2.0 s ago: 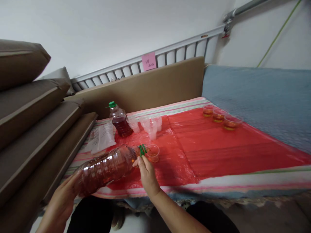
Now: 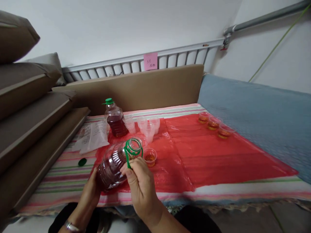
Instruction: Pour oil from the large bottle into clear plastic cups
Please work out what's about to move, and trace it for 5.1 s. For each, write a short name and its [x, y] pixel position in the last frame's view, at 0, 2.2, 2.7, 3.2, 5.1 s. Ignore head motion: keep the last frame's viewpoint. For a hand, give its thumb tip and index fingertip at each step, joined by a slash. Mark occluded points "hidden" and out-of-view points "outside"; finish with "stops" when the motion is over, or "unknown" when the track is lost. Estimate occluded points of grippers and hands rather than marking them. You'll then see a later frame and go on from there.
large open oil bottle with green handle: [117, 165] hidden hidden hidden [110, 166]
clear plastic cup: [151, 157] [243, 150] [241, 140] [233, 146] hidden
right hand: [129, 169]/[123, 177] [245, 151]/[241, 152] [244, 143]/[239, 142] [226, 145]/[225, 140] [126, 148]/[127, 156]

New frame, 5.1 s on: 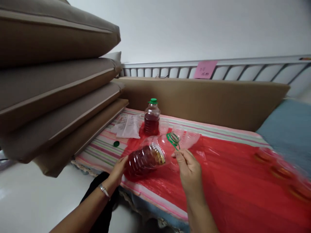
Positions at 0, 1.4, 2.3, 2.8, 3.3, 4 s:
large open oil bottle with green handle: [148, 159] [137, 157] [139, 155] [140, 155] [140, 155] [144, 156]
left hand: [131, 155]/[132, 157] [115, 150]/[118, 146] [117, 147]/[120, 148] stops
right hand: [176, 151]/[172, 159] [165, 161]/[161, 171] [171, 159]/[164, 166] [172, 159]/[165, 166] stops

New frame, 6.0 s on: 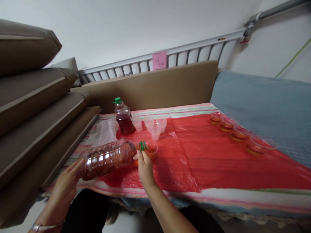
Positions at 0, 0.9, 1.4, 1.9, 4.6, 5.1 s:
large open oil bottle with green handle: [109, 159] [109, 160] [114, 159] [112, 155] hidden [100, 160]
clear plastic cup: [152, 150] [152, 150] [152, 150] [152, 150] [285, 165] [277, 167]
left hand: [86, 160]/[87, 159] [86, 162]/[86, 159] [94, 158]/[100, 155] unknown
right hand: [139, 150]/[135, 159] [139, 149]/[135, 159] [139, 144]/[135, 153] [123, 152]/[119, 161] [290, 163]/[291, 158] [166, 139]/[165, 134]

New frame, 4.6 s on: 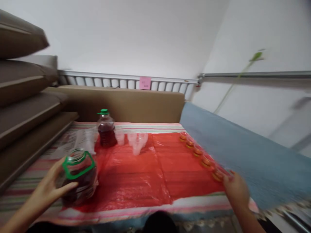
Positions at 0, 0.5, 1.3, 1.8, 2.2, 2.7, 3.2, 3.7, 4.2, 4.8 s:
large open oil bottle with green handle: hidden [76, 178] [74, 175] [69, 180] [68, 183] stops
clear plastic cup: hidden [138, 142] [127, 147] [122, 147] [136, 156] [131, 158] [134, 158] [136, 158] [132, 169] [121, 176]
clear plastic cup: hidden hidden hidden hidden [110, 162] [110, 162] [110, 162] [110, 162] [110, 162] [110, 173]
right hand: [221, 172]/[222, 169] [146, 154]/[146, 148] [132, 149]/[132, 149] [128, 147]/[130, 148] [142, 155]/[143, 157] [134, 158]/[137, 157] unknown

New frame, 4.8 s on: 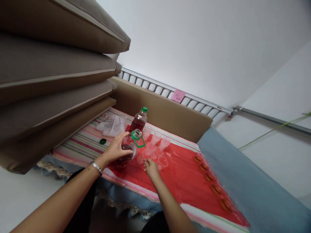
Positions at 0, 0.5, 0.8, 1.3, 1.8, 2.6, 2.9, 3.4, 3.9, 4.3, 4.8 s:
clear plastic cup: [156, 154] hidden hidden hidden [150, 161] [149, 162] [149, 162] [149, 162] [149, 162] [148, 162] [153, 164]
right hand: [146, 162]/[144, 162] [154, 152]/[153, 147] [152, 150]/[149, 150] [157, 144]/[156, 144] [154, 165]/[151, 165] [164, 166]/[166, 161] [166, 167]/[165, 167] [162, 156]/[163, 153] [161, 154]/[161, 152] [153, 157]/[152, 156] [158, 158]/[157, 156]

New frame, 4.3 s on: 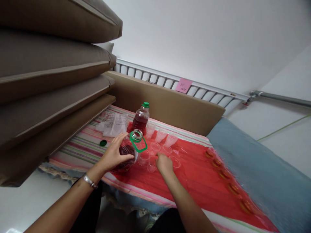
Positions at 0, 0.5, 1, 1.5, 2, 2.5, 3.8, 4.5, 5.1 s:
large open oil bottle with green handle: [127, 153] [126, 152] [125, 153] [126, 154] [125, 158] [134, 154] [145, 168] [130, 166] [130, 165]
clear plastic cup: [153, 164] [158, 166] [162, 166] stops
left hand: [131, 154]/[128, 134] [131, 154]/[128, 134] [131, 155]/[128, 134] [132, 156]/[128, 134] [129, 153]/[126, 135] [117, 154]/[119, 156] unknown
right hand: [158, 158]/[157, 156] [163, 159]/[162, 157] [147, 157]/[145, 158] [148, 154]/[147, 152] [135, 151]/[136, 150] [156, 152]/[154, 161] [165, 168]/[158, 177] [163, 170]/[154, 175] [164, 169]/[155, 175]

